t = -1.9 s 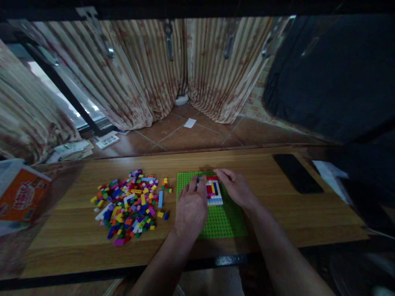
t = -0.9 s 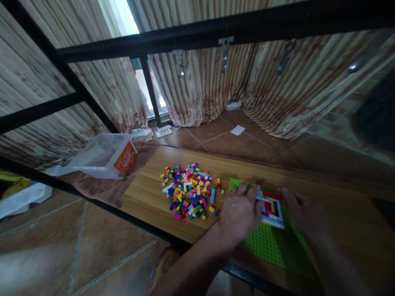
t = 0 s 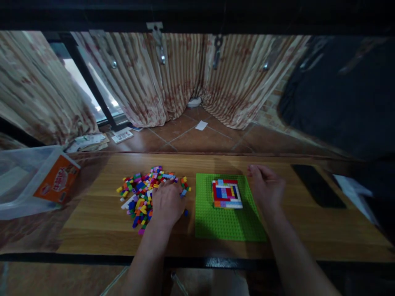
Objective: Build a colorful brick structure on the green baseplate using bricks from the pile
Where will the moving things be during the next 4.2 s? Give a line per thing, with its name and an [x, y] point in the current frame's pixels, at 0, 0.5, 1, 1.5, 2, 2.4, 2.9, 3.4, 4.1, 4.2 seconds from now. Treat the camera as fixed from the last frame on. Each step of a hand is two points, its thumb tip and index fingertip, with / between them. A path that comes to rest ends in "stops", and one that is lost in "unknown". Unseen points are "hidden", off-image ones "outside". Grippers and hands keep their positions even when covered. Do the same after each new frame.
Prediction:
long light blue brick: [187, 189] [190, 185] [187, 191] [184, 197] [184, 197] [184, 197] [184, 197] [184, 197] hidden hidden
left hand: [182, 196]/[181, 197] [189, 188]/[188, 190] [184, 193]/[184, 192] [127, 206]/[129, 203] [132, 204]/[134, 199] [140, 195]/[141, 193] [145, 188]/[143, 180] [146, 191]/[145, 185] [203, 188]/[201, 183] [207, 189]/[204, 186]
right hand: [252, 166]/[248, 170] [255, 167]/[248, 171] [247, 171]/[245, 173] [242, 173]/[240, 174] [240, 173]/[238, 174] [240, 172]/[238, 175] [240, 171]/[238, 174] [241, 171]/[238, 175] [205, 188]/[203, 184] [207, 185]/[205, 183]

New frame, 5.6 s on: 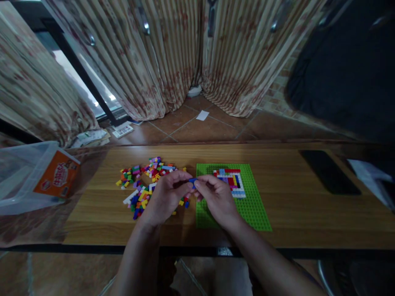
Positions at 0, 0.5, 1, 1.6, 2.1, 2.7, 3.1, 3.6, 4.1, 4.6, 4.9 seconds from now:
small blue brick: [192, 181] [196, 180] [201, 178] [197, 178] [197, 180] [206, 178] [221, 182] [196, 198] hidden hidden hidden
left hand: [196, 185]/[196, 183] [201, 183]/[200, 181] [206, 181]/[204, 177] [202, 183]/[202, 178] [201, 182]/[200, 180] [212, 184]/[210, 176] [225, 190]/[228, 182] [184, 176]/[185, 186] [163, 173]/[167, 177] stops
right hand: [195, 181]/[194, 184] [224, 173]/[220, 170] [243, 171]/[237, 172] [231, 171]/[229, 172] [228, 173]/[228, 165] [246, 162]/[246, 161] [229, 183]/[222, 179] [198, 200]/[195, 201] [177, 209]/[172, 199] [177, 205]/[174, 199] [173, 207]/[173, 200]

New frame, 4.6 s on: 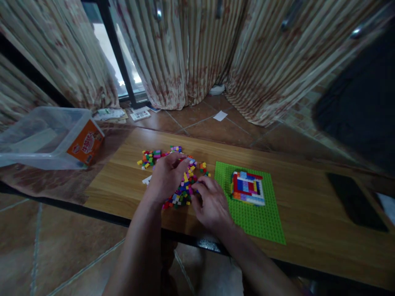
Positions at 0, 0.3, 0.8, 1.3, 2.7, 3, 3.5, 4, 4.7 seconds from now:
small magenta brick: [191, 190] [190, 191] [223, 173] [272, 176] [261, 175] stops
left hand: [191, 162]/[191, 165] [190, 162]/[191, 164] [189, 162]/[189, 165] [194, 163]/[192, 163] [196, 165]/[194, 164] [193, 163]/[190, 163] [187, 163]/[187, 167] [185, 163]/[186, 167] [215, 180]/[219, 182]
right hand: [194, 195]/[191, 189] [189, 196]/[189, 189] [221, 178]/[220, 171] [272, 178]/[270, 176] [259, 177]/[259, 173] [293, 170]/[291, 171] [251, 178]/[247, 178] [203, 193]/[196, 190] [217, 184]/[215, 174]

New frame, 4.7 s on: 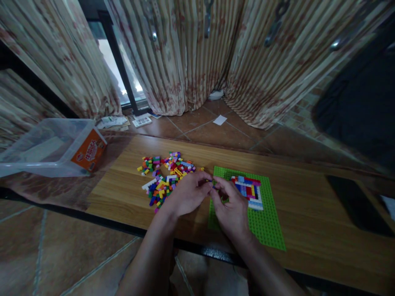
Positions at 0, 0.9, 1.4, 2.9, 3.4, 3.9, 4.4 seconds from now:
left hand: [212, 185]/[216, 187] [166, 183]/[170, 182] [176, 184]/[173, 182] [219, 181]/[214, 179] [211, 180]/[215, 177] [218, 177]/[214, 186] [199, 171]/[201, 177]
right hand: [214, 189]/[212, 179] [207, 195]/[202, 189] [207, 194]/[202, 190] [219, 180]/[218, 181] [222, 180]/[222, 181] [216, 186]/[213, 187] [222, 182]/[220, 180]

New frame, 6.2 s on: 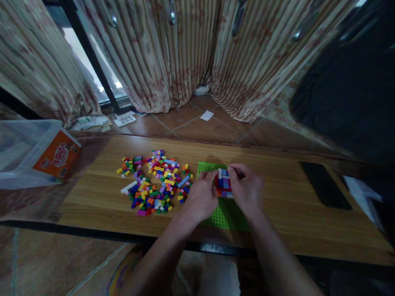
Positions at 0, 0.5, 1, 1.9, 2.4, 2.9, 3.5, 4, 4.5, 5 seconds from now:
small blue brick: hidden hidden hidden hidden [190, 184] [217, 170] stops
left hand: [212, 188]/[219, 172] [213, 188]/[220, 173] [213, 188]/[220, 174] [158, 166]/[165, 164] [173, 170]/[180, 169] [207, 187]/[219, 171] [208, 188]/[217, 171] [209, 189]/[218, 172] [211, 191]/[218, 174] [203, 184]/[210, 175]
right hand: [231, 168]/[227, 169] [221, 173]/[218, 169] [221, 174]/[217, 170] [191, 192]/[188, 191] [193, 187]/[188, 184] [217, 172]/[214, 170] [228, 170]/[222, 163] [221, 173]/[216, 167] [220, 178]/[217, 171] [221, 181]/[222, 169]

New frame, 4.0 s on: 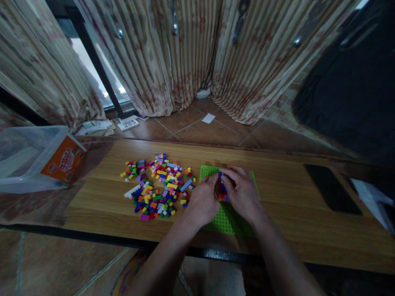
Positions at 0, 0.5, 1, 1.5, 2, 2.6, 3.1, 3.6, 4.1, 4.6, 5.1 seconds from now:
long light blue brick: [186, 184] [186, 184] [186, 184] [193, 180] [201, 175] [220, 185] [221, 186] stops
left hand: [212, 193]/[221, 176] [214, 195]/[221, 177] [206, 187]/[213, 178] [184, 186]/[188, 184] [202, 181]/[203, 184] [223, 187]/[222, 189] [224, 187]/[221, 187] [225, 187]/[221, 186] [222, 182]/[219, 188] [170, 157]/[170, 163] [169, 158]/[168, 163]
right hand: [224, 176]/[219, 171] [223, 182]/[220, 174] [224, 185]/[225, 172] [253, 172]/[248, 170] [258, 170]/[251, 169] [253, 171]/[245, 170] [249, 173]/[241, 171] [242, 174]/[234, 172] [246, 173]/[239, 172] [208, 201]/[199, 199] [185, 208]/[182, 211]

